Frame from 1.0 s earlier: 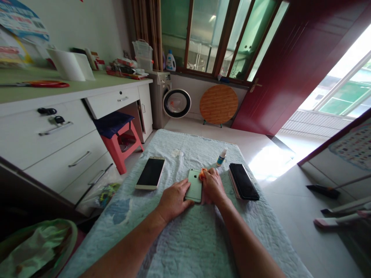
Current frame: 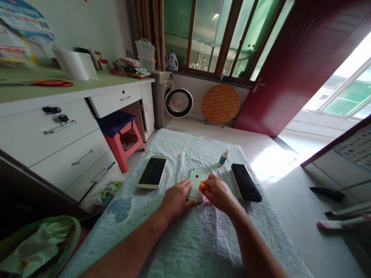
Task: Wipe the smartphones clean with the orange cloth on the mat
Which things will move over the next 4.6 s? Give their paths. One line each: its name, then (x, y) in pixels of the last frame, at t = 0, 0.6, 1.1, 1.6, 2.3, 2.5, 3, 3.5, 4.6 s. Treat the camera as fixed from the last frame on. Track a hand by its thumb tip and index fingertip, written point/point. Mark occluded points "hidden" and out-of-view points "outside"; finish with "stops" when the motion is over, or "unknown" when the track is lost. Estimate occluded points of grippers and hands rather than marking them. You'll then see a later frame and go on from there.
orange cloth: (203, 187) (199, 180) (200, 174) (192, 175) (198, 170) (204, 171) (193, 169) (189, 176) (192, 173)
right hand: (203, 189)/(203, 195) (200, 184)/(198, 186) (200, 176)/(199, 175) (193, 178)/(190, 177) (198, 173)/(197, 172) (203, 173)/(204, 174) (194, 169)/(194, 171) (190, 179)/(185, 177) (193, 179)/(191, 174)

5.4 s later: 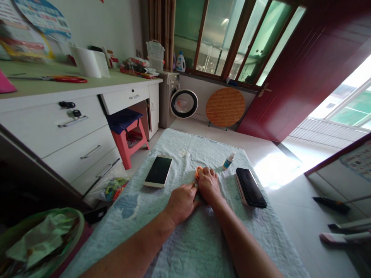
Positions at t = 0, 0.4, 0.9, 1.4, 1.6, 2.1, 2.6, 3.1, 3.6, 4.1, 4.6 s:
orange cloth: (198, 171) (194, 177) (199, 170) (208, 175) (209, 174) (200, 170) (197, 170) (204, 171) (208, 175) (207, 176) (196, 177)
right hand: (197, 176)/(197, 172) (194, 181)/(190, 178) (199, 174)/(197, 170) (208, 176)/(208, 177) (209, 176)/(210, 177) (200, 174)/(198, 171) (197, 173)/(194, 168) (204, 173)/(204, 172) (209, 176)/(210, 178) (207, 179)/(208, 179) (196, 181)/(194, 177)

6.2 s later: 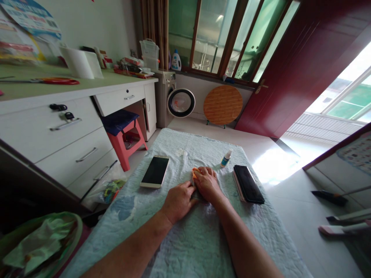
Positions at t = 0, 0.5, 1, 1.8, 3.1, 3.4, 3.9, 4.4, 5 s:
orange cloth: (194, 175) (194, 179) (197, 173) (204, 173) stops
right hand: (194, 177)/(192, 172) (195, 181)/(191, 179) (197, 177)/(196, 172) (203, 176)/(204, 175) (202, 176)/(202, 173) stops

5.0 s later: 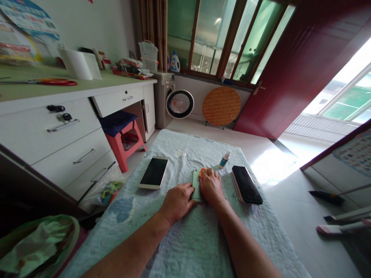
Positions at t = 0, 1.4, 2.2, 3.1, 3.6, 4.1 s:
orange cloth: (201, 174) (198, 176) (192, 179) (204, 174) (207, 181) (205, 197)
right hand: (201, 177)/(201, 173) (198, 177)/(198, 179) (194, 181)/(188, 180) (203, 174)/(204, 176) (208, 181)/(207, 184) (206, 192)/(208, 199)

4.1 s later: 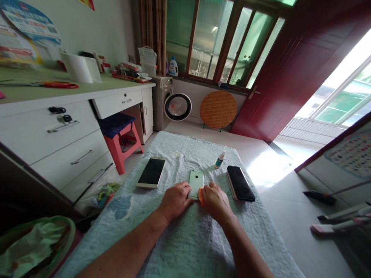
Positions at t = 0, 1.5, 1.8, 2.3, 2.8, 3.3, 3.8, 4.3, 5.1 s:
orange cloth: (201, 195) (196, 187) (192, 186) (195, 198) (193, 189) (191, 195) (202, 182) (200, 198) (200, 192)
left hand: (193, 200)/(192, 194) (191, 200)/(195, 180) (191, 199)/(195, 181) (184, 198)/(194, 187) (186, 199)/(192, 177) (185, 199)/(195, 183) (186, 196)/(196, 187) (188, 195)/(195, 188) (189, 195)/(196, 188)
right hand: (201, 190)/(203, 197) (195, 187)/(193, 188) (193, 188)/(191, 193) (195, 196)/(195, 206) (193, 189)/(188, 191) (193, 199)/(187, 203) (201, 182)/(197, 187) (206, 202)/(199, 207) (202, 192)/(197, 195)

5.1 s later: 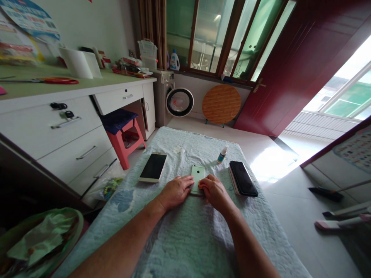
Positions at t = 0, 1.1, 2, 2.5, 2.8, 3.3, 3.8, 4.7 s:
orange cloth: (201, 187) (209, 202) (200, 190) (200, 196) (202, 197) (196, 195) (189, 191) (189, 191)
right hand: (204, 186)/(199, 189) (204, 193)/(201, 196) (204, 190)/(198, 194) (201, 196)/(199, 196) (204, 197)/(202, 194) (197, 194)/(195, 195) (192, 193)/(189, 192) (191, 193)/(189, 191)

